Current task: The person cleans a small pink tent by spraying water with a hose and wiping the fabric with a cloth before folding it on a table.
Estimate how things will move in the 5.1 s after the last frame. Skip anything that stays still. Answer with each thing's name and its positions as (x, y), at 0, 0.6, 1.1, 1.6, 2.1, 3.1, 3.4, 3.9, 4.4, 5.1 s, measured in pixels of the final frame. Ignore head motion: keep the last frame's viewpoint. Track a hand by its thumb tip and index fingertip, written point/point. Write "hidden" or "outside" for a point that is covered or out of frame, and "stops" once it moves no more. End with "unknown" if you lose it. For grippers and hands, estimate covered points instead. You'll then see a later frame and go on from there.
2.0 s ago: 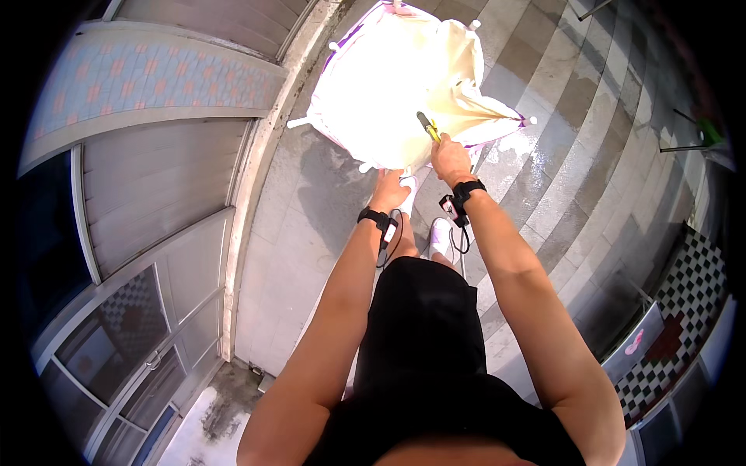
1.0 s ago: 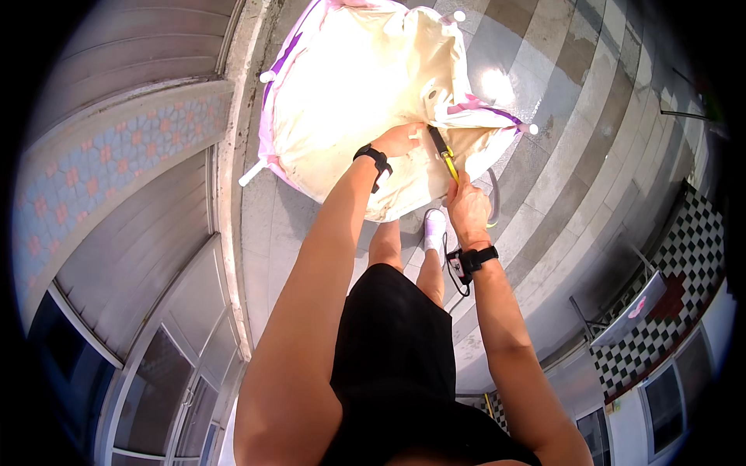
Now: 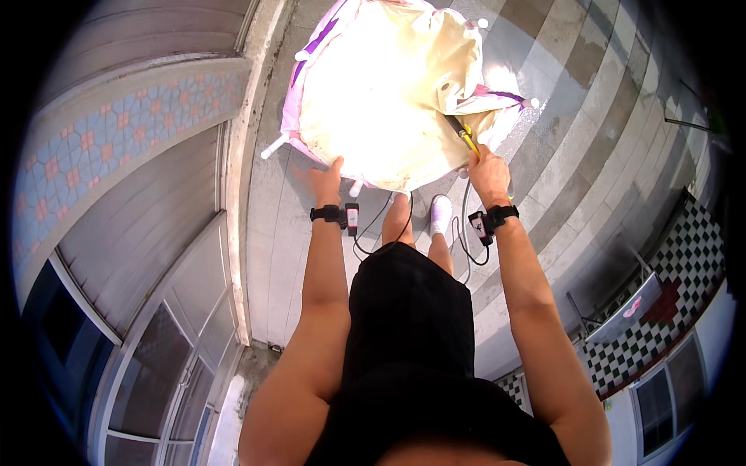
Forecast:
pink fabric tent with cream lining: (390, 96) (396, 86) (397, 85) (402, 84) (403, 83) (501, 22) (518, 13) (511, 31) (505, 51) (507, 63)
yellow hose with black spray nozzle: (464, 134) (440, 184) (470, 186) (497, 178) (510, 164) (576, 94) (597, 70) (624, 85) (615, 106) (616, 115)
left hand: (335, 163)/(323, 165) (356, 143)/(355, 145) (355, 137)/(356, 141) (361, 138)/(359, 138) (372, 135)/(367, 132) (462, 36)/(463, 28) outside outside (462, 25)/(452, 26) (468, 50)/(461, 49)
right hand: (473, 154)/(478, 152) (465, 202)/(469, 199) (492, 209)/(498, 212) (512, 202)/(517, 207) (520, 190)/(523, 196) (584, 126)/(580, 127) (602, 107)/(594, 106) (624, 121)/(612, 115) (611, 134)/(600, 131) (610, 143)/(600, 138)

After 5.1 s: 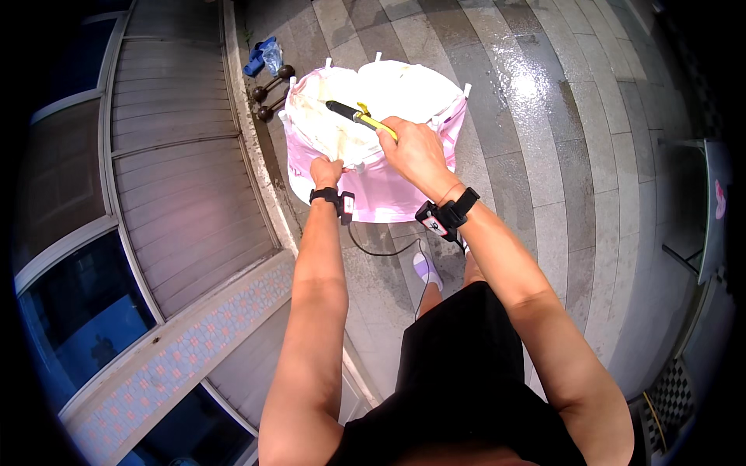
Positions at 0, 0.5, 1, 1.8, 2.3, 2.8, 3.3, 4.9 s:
pink fabric tent with cream lining: (373, 135) (372, 142) (375, 143) (370, 143) (370, 144) (365, 148) (359, 151) (354, 149)
yellow hose with black spray nozzle: (359, 116) (359, 135) (356, 134) (358, 158) (356, 163) (365, 156) (412, 132) (417, 104)
left hand: (342, 162)/(337, 167) (340, 169)/(337, 174) (345, 168)/(342, 172) (343, 166)/(341, 169) (343, 166)/(340, 170) (340, 175)/(336, 177) (343, 188)/(339, 190) (357, 190)/(356, 193)
right hand: (385, 132)/(389, 134) (385, 150)/(387, 147) (382, 149)/(385, 148) (383, 168)/(388, 169) (380, 171)/(386, 171) (386, 163)/(394, 163) (427, 140)/(436, 143) (435, 116)/(447, 119)

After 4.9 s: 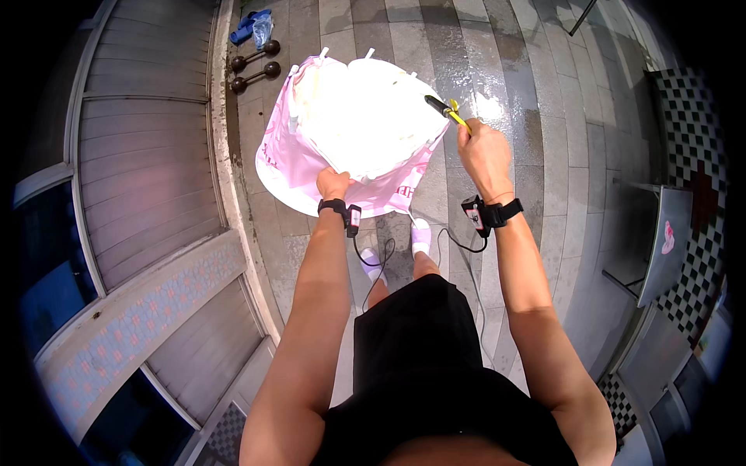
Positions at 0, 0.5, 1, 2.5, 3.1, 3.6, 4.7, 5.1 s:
yellow hose with black spray nozzle: (449, 112) (434, 104) (447, 103) (461, 151) (431, 155) (373, 163) (332, 152) (323, 156)
left hand: (346, 175)/(344, 177) (343, 177)/(341, 178) (342, 178)/(341, 180) (342, 173)/(339, 176) (344, 173)/(340, 176) (344, 174)/(341, 177) (340, 191)/(336, 192) (341, 191)/(337, 194)
right hand: (463, 128)/(470, 133) (450, 122)/(458, 126) (456, 123)/(464, 128) (472, 167)/(480, 173) (448, 169)/(455, 174) (384, 179)/(394, 182) (352, 169)/(358, 164) (343, 177)/(348, 171)

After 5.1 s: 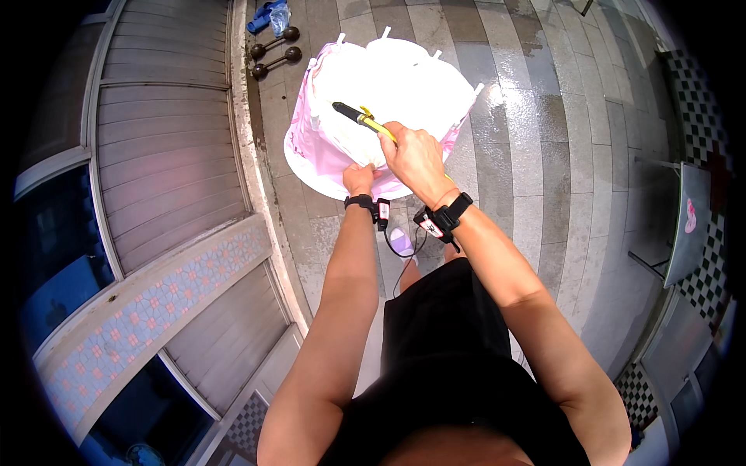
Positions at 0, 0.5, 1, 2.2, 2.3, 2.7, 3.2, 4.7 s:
pink fabric tent with cream lining: (379, 115) (373, 117) (374, 115) (371, 117) (368, 119) (367, 121) stops
yellow hose with black spray nozzle: (362, 118) (356, 129) (369, 96) (399, 90) (399, 90) (401, 159) (422, 144) (384, 154)
left hand: (374, 165)/(370, 168) (373, 167)/(370, 172) (373, 169)/(370, 172) (364, 178)/(361, 180) (363, 178)/(360, 179) (362, 177)/(360, 180) (366, 176)/(364, 179) (361, 168)/(365, 177)
right hand: (384, 137)/(388, 133) (379, 143)/(383, 140) (385, 115)/(391, 113) (413, 109)/(419, 111) (416, 111)/(422, 112) (420, 174)/(426, 174) (436, 156)/(445, 159) (403, 167)/(410, 166)

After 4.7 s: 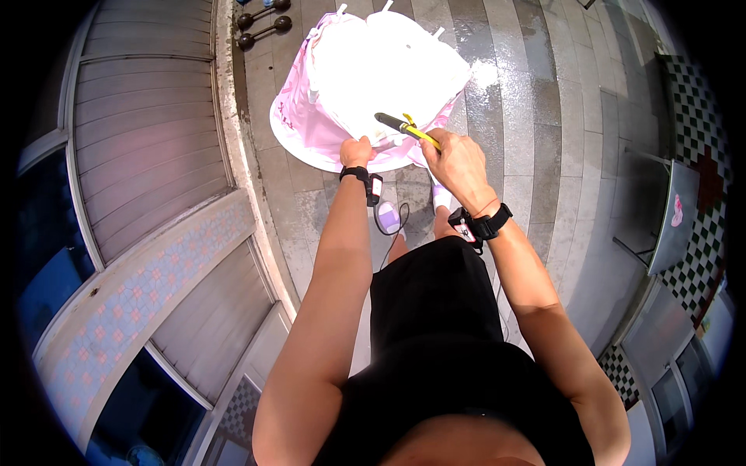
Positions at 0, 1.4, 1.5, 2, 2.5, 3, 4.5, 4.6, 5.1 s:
pink fabric tent with cream lining: (367, 91) (372, 90) (370, 90) (371, 90) (369, 91) (366, 93) (376, 92) (383, 92) (384, 91)
yellow hose with black spray nozzle: (406, 127) (380, 94) (374, 98) (370, 95) (362, 95) (376, 128) (444, 135) (466, 131) (454, 136)
left hand: (364, 140)/(367, 150) (365, 143)/(362, 154) (364, 145)/(361, 155) (365, 146)/(361, 157) (365, 146)/(363, 157) (365, 146)/(362, 155) (367, 119)/(367, 124) (369, 118)/(369, 122) (371, 111)/(372, 114)
right hand: (426, 142)/(431, 141) (401, 115)/(407, 111) (399, 119)/(405, 115) (393, 115)/(399, 111) (385, 112)/(393, 110) (397, 139)/(404, 139) (457, 159)/(462, 159) (471, 153)/(476, 155) (460, 154)/(465, 157)

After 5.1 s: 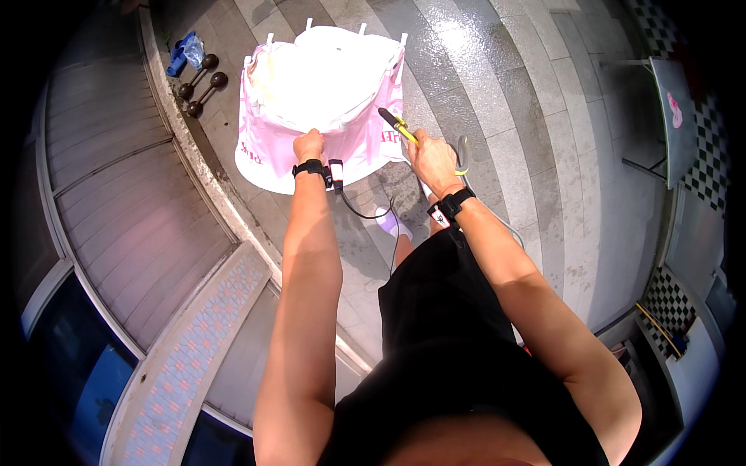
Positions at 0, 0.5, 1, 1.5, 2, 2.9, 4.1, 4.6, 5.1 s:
pink fabric tent with cream lining: (321, 107) (316, 107) (315, 106) (319, 103) (316, 107) (313, 120) (319, 109) (316, 109) (328, 105)
yellow hose with black spray nozzle: (399, 126) (374, 128) (378, 111) (339, 122) (326, 135) (337, 163) (329, 142) (342, 136) (330, 158)
left hand: (317, 132)/(318, 134) (321, 130)/(322, 133) (324, 128)/(325, 131) (331, 139)/(333, 144) (335, 166)/(339, 176) (342, 187)/(347, 197) (338, 181)/(342, 190) (341, 179)/(346, 185) (336, 169)/(342, 174)
right hand: (411, 142)/(420, 141) (396, 146)/(402, 142) (396, 129)/(403, 127) (354, 130)/(364, 130) (344, 146)/(349, 145) (362, 171)/(365, 168) (340, 165)/(355, 149) (358, 166)/(366, 157) (350, 180)/(362, 169)

